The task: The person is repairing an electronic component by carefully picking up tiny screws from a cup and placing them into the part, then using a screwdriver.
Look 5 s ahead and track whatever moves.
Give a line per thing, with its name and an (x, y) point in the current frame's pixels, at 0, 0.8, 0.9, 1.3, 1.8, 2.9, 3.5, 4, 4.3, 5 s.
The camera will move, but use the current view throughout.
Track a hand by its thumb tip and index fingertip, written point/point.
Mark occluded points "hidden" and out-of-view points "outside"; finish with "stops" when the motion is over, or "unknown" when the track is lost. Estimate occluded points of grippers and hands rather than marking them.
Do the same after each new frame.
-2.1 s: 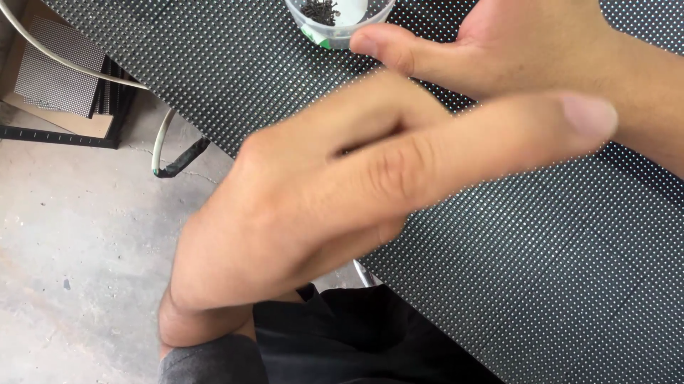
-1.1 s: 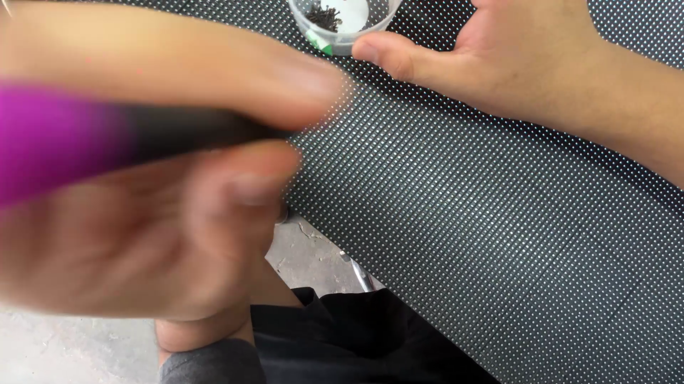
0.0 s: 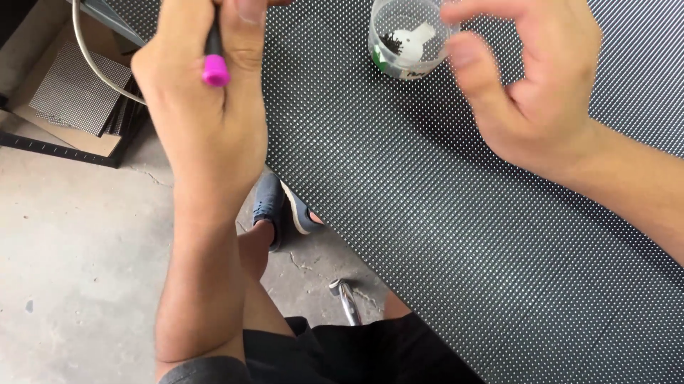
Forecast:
black precision screwdriver with magenta cap: (215, 51) (248, 31) (230, 26) (148, 21) (20, 30) (104, 15) (479, 229) (507, 244) (501, 257) (500, 265)
left hand: outside/(254, 17) outside outside outside unknown
right hand: (466, 30)/(451, 16) (390, 272)/(322, 145) (388, 289)/(316, 148) (375, 369)/(274, 196) outside/(250, 227) outside/(506, 270) outside outside outside outside

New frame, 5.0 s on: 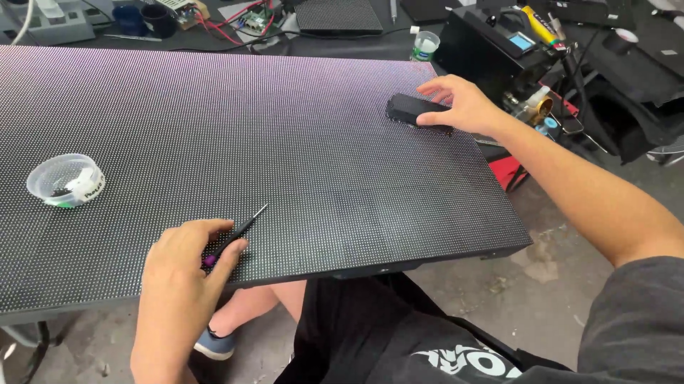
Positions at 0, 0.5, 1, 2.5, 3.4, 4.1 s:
black precision screwdriver with magenta cap: (235, 235) (230, 221) stops
black plastic mesh grid piece: (418, 111) (359, 139) (162, 196) (141, 211) (140, 229) (141, 234)
left hand: (241, 247)/(229, 229) (213, 228)/(192, 190) (103, 235)/(58, 220) (78, 233)/(52, 207) (85, 232)/(53, 209) (89, 236)/(38, 210)
right hand: (419, 121)/(418, 92) (382, 136)/(338, 140) (151, 172)/(155, 202) (152, 198)/(124, 159) (155, 215)/(134, 181) (163, 225)/(152, 191)

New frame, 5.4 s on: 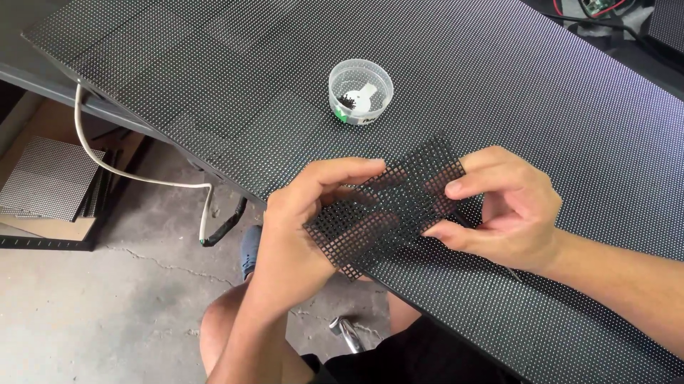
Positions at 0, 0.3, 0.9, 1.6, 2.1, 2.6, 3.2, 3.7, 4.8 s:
black plastic mesh grid piece: (385, 207) (385, 206) (386, 204) (386, 203) (397, 217) (388, 188) (402, 205) (406, 209) (410, 207)
left hand: (389, 221)/(377, 165) (387, 222)/(377, 167) (395, 248)/(382, 171) (379, 218)/(377, 167) (397, 225)/(391, 188) (385, 204)/(332, 148) (365, 211)/(336, 186) (369, 216)/(336, 195) (360, 205)/(334, 189)
right hand: (432, 232)/(458, 191) (429, 228)/(458, 190) (426, 225)/(455, 190) (433, 226)/(458, 185) (452, 192)/(443, 190) (454, 220)/(449, 156) (455, 190)/(442, 172) (457, 191)/(442, 174) (470, 182)/(441, 174)

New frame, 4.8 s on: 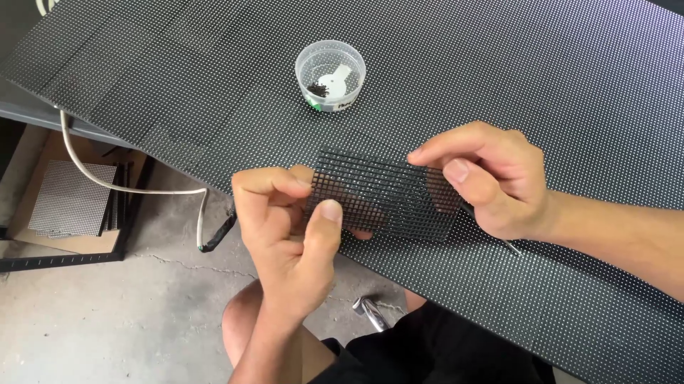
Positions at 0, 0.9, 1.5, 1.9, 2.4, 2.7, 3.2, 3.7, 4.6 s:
black plastic mesh grid piece: (385, 197) (385, 196) (385, 194) (386, 194) (386, 195) (386, 194) (388, 195) (389, 195) (395, 185)
left hand: (327, 203)/(298, 190) (333, 198)/(304, 185) (330, 198)/(305, 184) (330, 196)/(313, 179) (328, 196)/(310, 179) (326, 198)/(308, 180) (330, 197)/(312, 179) (330, 197)/(312, 180) (430, 267)/(385, 180)
right hand: (450, 160)/(419, 155) (443, 166)/(407, 154) (445, 164)/(406, 155) (444, 162)/(405, 154) (444, 161)/(405, 156) (444, 162)/(403, 155) (444, 165)/(404, 156) (443, 165)/(404, 157) (440, 214)/(419, 145)

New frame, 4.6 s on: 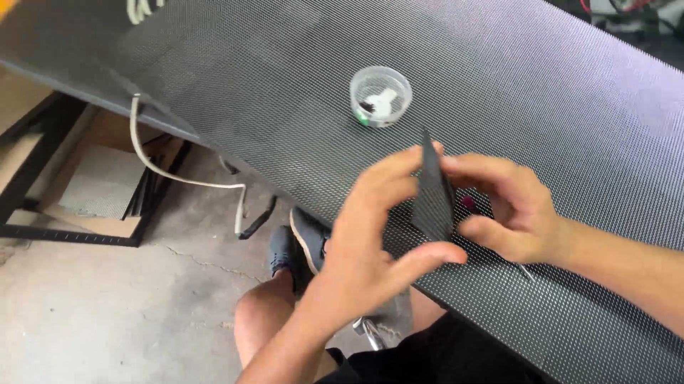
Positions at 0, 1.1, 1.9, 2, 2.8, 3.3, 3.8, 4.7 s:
black plastic mesh grid piece: (433, 192) (281, 129) (303, 115) (303, 116) stops
clear plastic cup of tiny screws: (381, 97) (381, 97) (386, 82) stops
left hand: (462, 259)/(431, 182) (315, 152)/(295, 131) (320, 132)/(309, 116) (321, 136)/(312, 119) (306, 137)/(310, 123) (289, 124)/(301, 110) (275, 117)/(291, 100) (276, 121)/(289, 104)
right hand: (467, 225)/(454, 163) (387, 111)/(383, 92) (373, 113)/(362, 66) (376, 108)/(365, 61) (373, 111)/(353, 92) (375, 116)/(344, 112) (377, 114)/(350, 92) (374, 117)/(348, 97)

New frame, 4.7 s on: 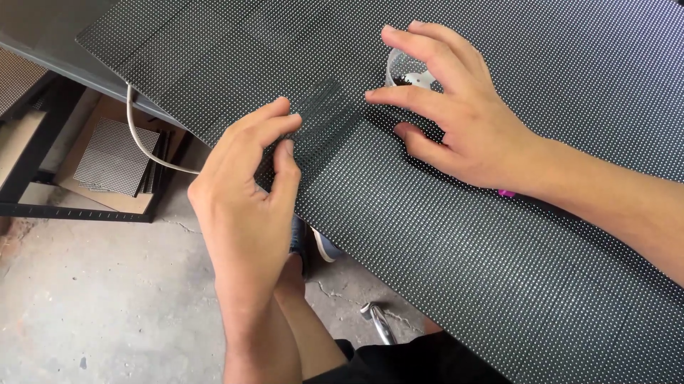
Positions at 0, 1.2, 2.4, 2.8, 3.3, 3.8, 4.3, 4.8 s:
black plastic mesh grid piece: (311, 134) (312, 139) (307, 140) (307, 140) (301, 146) stops
left hand: (280, 136)/(295, 118) (287, 140)/(299, 119) (308, 143)/(307, 123) (308, 150)/(307, 126) (308, 151)/(303, 124) (313, 185)/(310, 150) (319, 222)/(274, 168) (373, 201)/(318, 136)
right hand: (399, 123)/(369, 100) (394, 128)/(364, 114) (394, 127)/(371, 99) (395, 132)/(368, 101) (391, 138)/(362, 123) (391, 141)/(362, 125) (390, 144)/(359, 128) (385, 143)/(358, 128)

